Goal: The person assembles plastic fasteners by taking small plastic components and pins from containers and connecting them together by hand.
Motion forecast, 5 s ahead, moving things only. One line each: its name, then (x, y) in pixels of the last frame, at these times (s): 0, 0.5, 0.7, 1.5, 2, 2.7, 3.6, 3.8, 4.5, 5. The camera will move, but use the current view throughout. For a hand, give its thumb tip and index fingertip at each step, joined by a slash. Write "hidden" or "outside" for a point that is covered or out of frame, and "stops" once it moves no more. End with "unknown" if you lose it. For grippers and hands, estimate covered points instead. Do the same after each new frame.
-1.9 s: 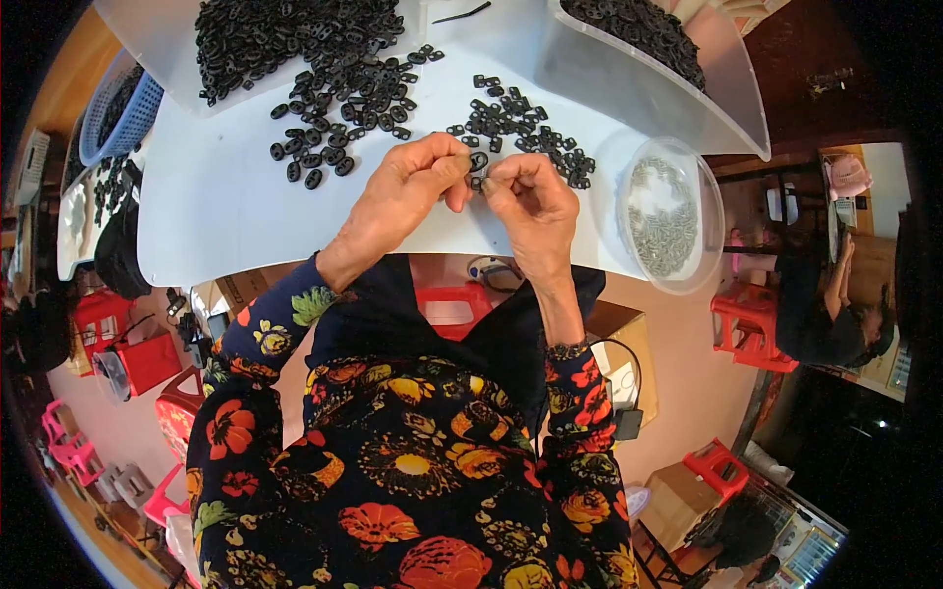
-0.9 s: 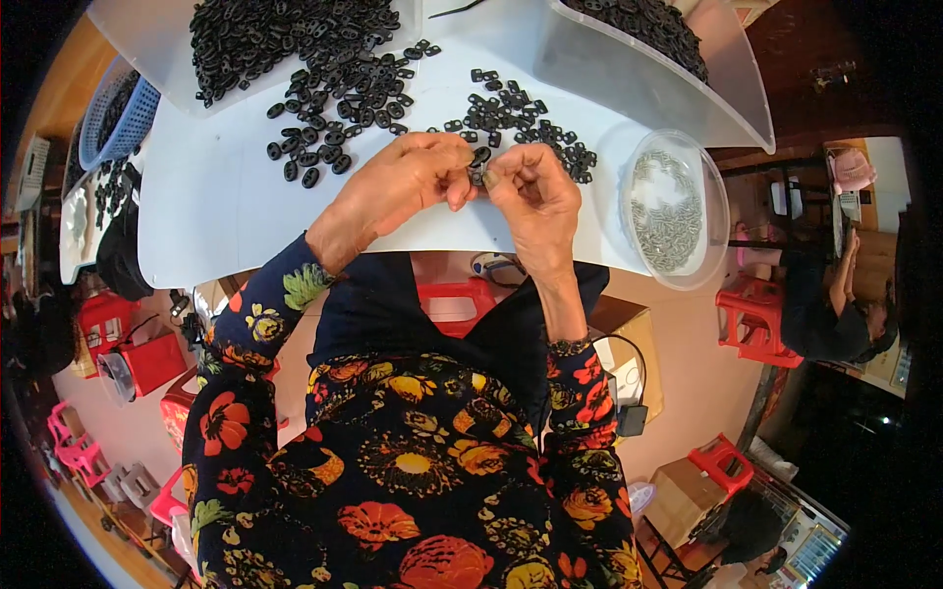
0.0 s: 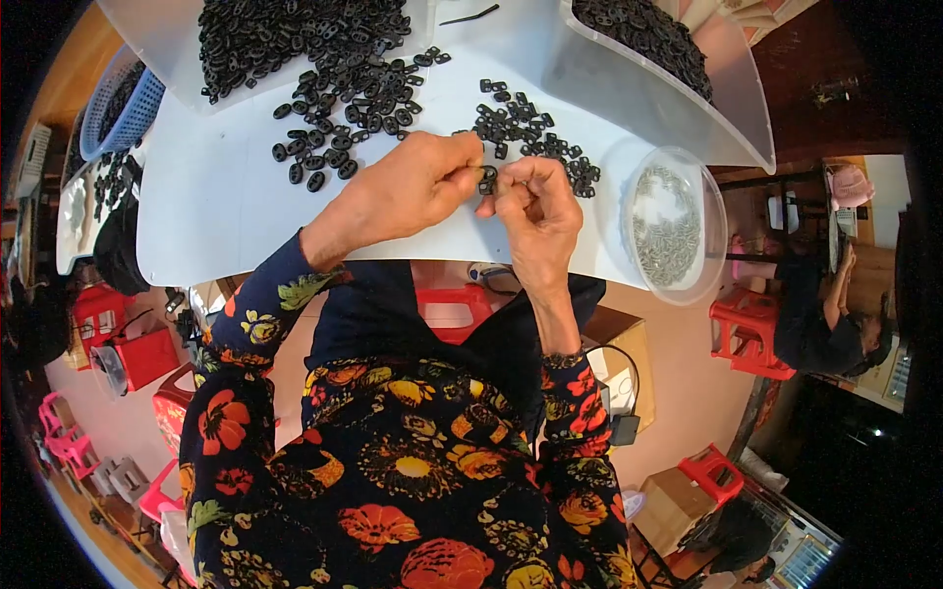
black oval plastic fastener: (486, 180) (484, 178) (479, 182) (484, 177) (494, 174) (495, 173) (493, 178) (492, 181) (498, 181) (504, 166)
left hand: (467, 173)/(462, 178) (471, 174)/(457, 176) (468, 174)/(455, 174) (467, 170)/(456, 178) (478, 166)/(478, 180) (484, 168)/(477, 182) (482, 169)/(467, 184) (480, 173)/(466, 185) (484, 175)/(470, 185) (490, 163)/(480, 178)
right hand: (501, 185)/(510, 176) (492, 191)/(494, 160) (487, 194)/(489, 174) (493, 187)/(502, 167) (497, 184)/(510, 167) (504, 182)/(514, 169) (478, 199)/(493, 164) (476, 201)/(495, 170) (478, 198)/(496, 173) (505, 178)/(514, 146)

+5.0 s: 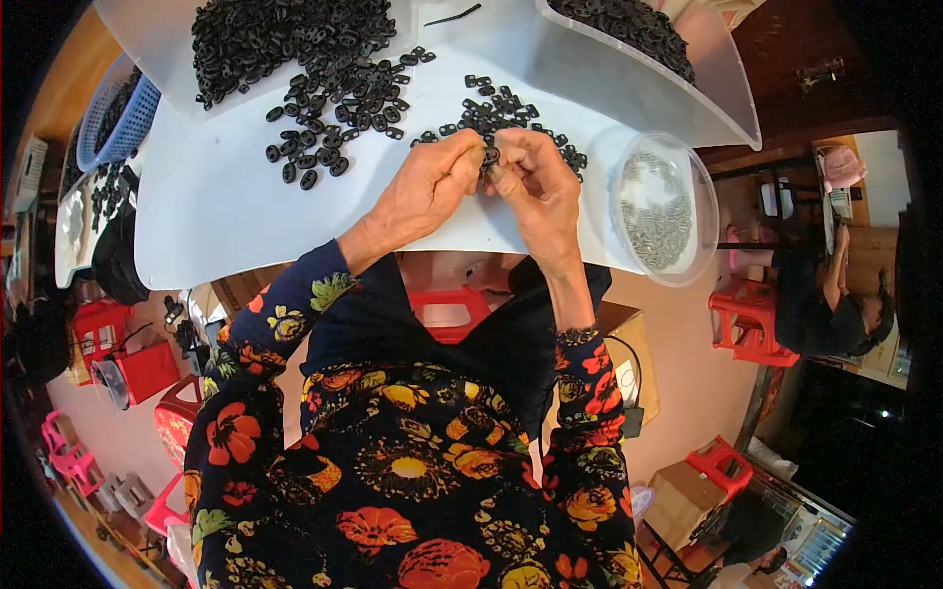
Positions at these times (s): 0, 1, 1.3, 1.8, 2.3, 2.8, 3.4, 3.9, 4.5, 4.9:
right hand: (492, 169)/(499, 136) (490, 166)/(502, 145) (496, 165)/(507, 145) (497, 175)/(508, 160) (497, 168)/(506, 144) (499, 166)/(507, 140) (494, 171)/(502, 139) (488, 169)/(490, 140) (469, 178)/(481, 138) (485, 167)/(490, 137)

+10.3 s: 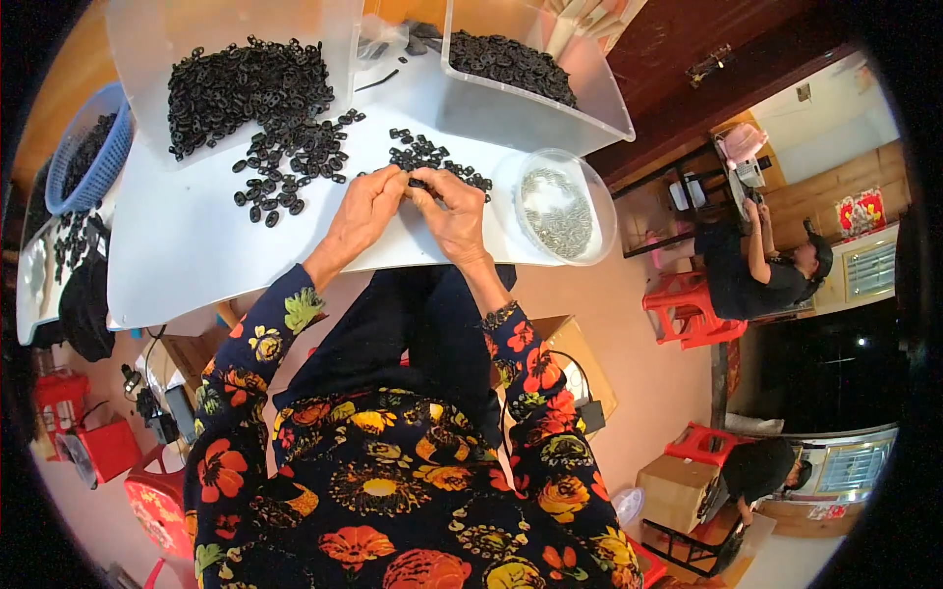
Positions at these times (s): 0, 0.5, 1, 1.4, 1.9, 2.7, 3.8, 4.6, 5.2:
black oval plastic fastener: (417, 183) (508, 65) hidden hidden hidden hidden hidden hidden hidden
black oval plastic piece: hidden hidden (363, 122) (363, 122) (362, 123) (364, 157) (392, 189) (401, 199) (399, 201)
left hand: (400, 177)/(395, 197) (388, 200)/(387, 220) (393, 212)/(392, 228) (398, 221)/(398, 230) (398, 226)/(398, 232) (396, 224)/(398, 232) (384, 203)/(384, 189) (388, 206)/(391, 199) (391, 211)/(391, 199)
right hand: (412, 192)/(414, 175) (497, 83)/(504, 63) (405, 130)/(392, 123) (369, 140)/(357, 131) (366, 127)/(367, 115) (368, 161)/(362, 150) (398, 192)/(395, 181) (405, 206)/(401, 189) (411, 200)/(404, 189)

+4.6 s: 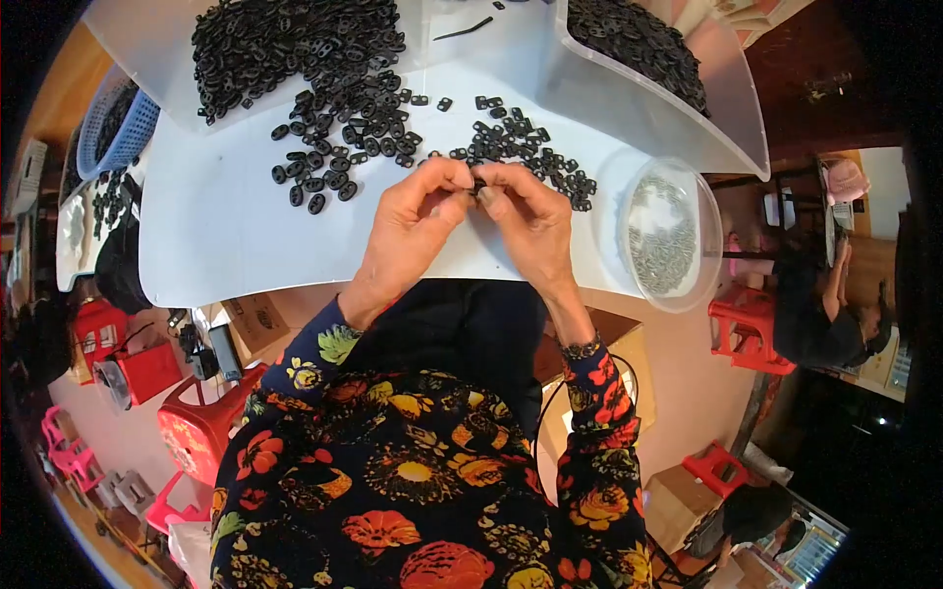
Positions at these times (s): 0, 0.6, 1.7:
left hand: (461, 195)/(465, 186) (464, 200)/(466, 184) (397, 147)/(402, 132)

